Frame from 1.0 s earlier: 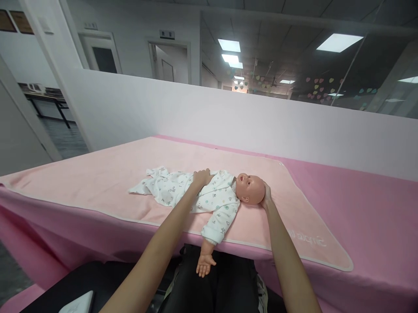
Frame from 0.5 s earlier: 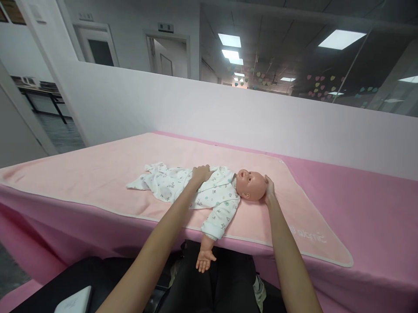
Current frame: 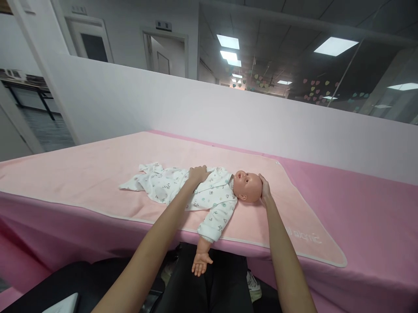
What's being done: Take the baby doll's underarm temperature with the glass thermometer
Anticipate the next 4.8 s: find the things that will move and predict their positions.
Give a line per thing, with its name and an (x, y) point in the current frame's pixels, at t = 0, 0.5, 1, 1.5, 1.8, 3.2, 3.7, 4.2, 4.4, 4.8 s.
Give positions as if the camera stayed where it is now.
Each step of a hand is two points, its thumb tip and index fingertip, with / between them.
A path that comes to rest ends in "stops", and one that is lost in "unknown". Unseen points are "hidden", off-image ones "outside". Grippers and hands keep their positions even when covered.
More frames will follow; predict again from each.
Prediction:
glass thermometer with blue end: hidden hidden hidden hidden hidden hidden hidden hidden (227, 160) (219, 154)
left hand: (212, 171)/(205, 171) (211, 171)/(205, 171) (209, 169)/(208, 167) (230, 188)/(231, 183) (228, 177)/(229, 176) unknown
right hand: (258, 173)/(248, 176) (262, 172)/(256, 175) (258, 174)/(248, 176) (258, 174)/(248, 176) (258, 174)/(248, 176) (259, 175)/(249, 177) (260, 169)/(259, 166) (229, 171)/(227, 175) (240, 159)/(239, 158) (243, 156)/(243, 154)

